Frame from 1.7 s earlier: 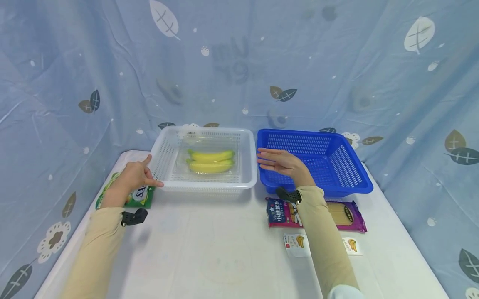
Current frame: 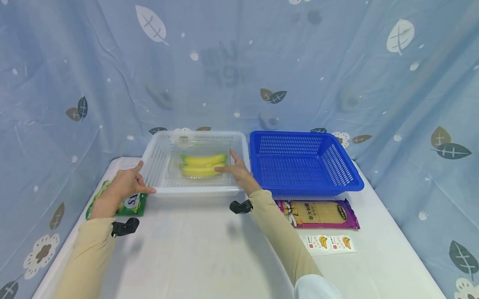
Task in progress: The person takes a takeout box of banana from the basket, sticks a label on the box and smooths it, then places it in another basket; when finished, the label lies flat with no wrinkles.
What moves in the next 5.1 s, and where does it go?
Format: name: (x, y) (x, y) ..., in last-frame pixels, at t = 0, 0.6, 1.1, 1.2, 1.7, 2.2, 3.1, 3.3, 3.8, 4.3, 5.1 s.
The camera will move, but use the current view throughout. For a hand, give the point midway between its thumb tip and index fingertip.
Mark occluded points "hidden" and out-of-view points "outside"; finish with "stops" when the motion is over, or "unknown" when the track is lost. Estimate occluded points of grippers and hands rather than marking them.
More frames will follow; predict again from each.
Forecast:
left hand: (148, 193) (149, 194) (150, 192) (150, 192) (151, 183) (151, 182) (149, 194) (149, 193) (149, 194) (150, 194) (151, 182)
right hand: (223, 159) (220, 162) (217, 165) (217, 166) (214, 160) (214, 166) (221, 167) (222, 168) (226, 168) (228, 167) (235, 177)

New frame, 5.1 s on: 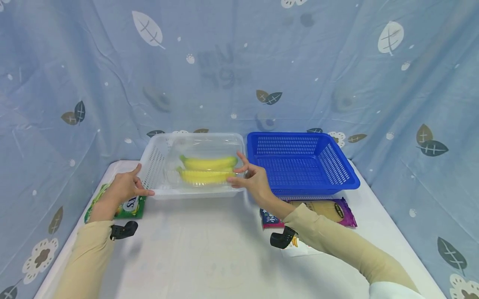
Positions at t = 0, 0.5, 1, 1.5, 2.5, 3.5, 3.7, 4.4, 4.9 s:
clear plastic takeout box of bananas: (207, 168) (212, 176) (211, 188) (213, 201) (211, 234) (200, 230) (197, 228) stops
left hand: (149, 183) (149, 193) (150, 189) (148, 195) (149, 182) (148, 180) (150, 183) (150, 191) (163, 192)
right hand: (232, 177) (238, 188) (241, 201) (247, 216) (244, 251) (235, 250) (230, 247) (229, 243) (260, 232)

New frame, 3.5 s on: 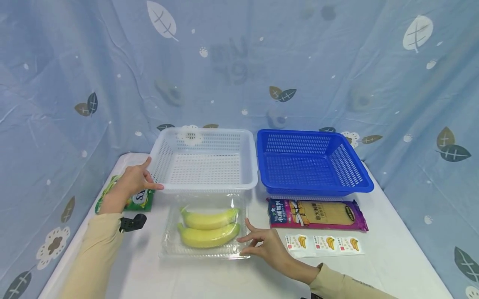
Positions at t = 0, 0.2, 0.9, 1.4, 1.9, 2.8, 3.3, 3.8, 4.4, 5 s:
left hand: (157, 174) (159, 178) (159, 185) (172, 188) (210, 199) (289, 235) (296, 245) stops
right hand: (241, 249) (236, 246) (236, 242) (268, 232) (295, 221) (318, 234) (311, 242) (309, 242) (308, 242) (304, 240)

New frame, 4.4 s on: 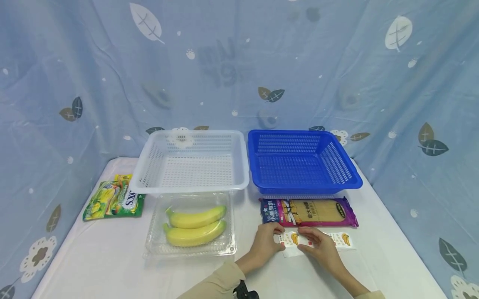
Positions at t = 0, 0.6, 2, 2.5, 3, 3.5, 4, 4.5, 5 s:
white banana label sticker: (290, 239) (291, 237) (303, 232) (313, 232) (310, 232) (309, 233) (294, 225) (275, 217) (257, 209)
left hand: (286, 242) (286, 242) (287, 243) (276, 244) (220, 238) (169, 248) (164, 245) stops
right hand: (300, 241) (296, 238) (313, 234) (320, 234) (317, 236) (316, 236) (302, 229) (284, 219) (268, 212)

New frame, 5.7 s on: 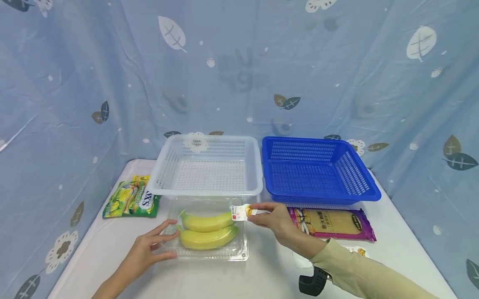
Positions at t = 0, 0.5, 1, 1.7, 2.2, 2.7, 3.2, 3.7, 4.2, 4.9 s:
white banana label sticker: (241, 213) (223, 212) (218, 212) (210, 220) (210, 219) (211, 220) (210, 220) (210, 216) (211, 220) (211, 220)
right hand: (251, 215) (232, 213) (223, 209) (210, 217) (208, 211) (208, 211) (207, 214) (206, 232) (260, 209) (232, 206)

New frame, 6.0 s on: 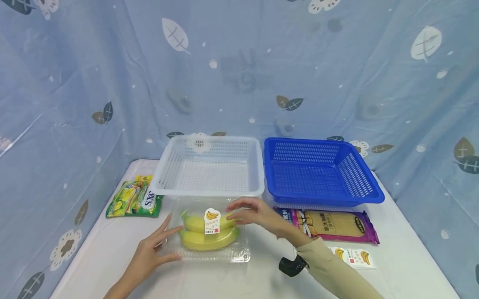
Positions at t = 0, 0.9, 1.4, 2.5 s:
clear plastic takeout box of bananas: (208, 230) (212, 238) (223, 234) (253, 186)
white banana label sticker: (212, 221) (217, 227) (227, 220) (258, 174)
left hand: (181, 244) (176, 254) (182, 249) (218, 200)
right hand: (234, 213) (370, 202) stops

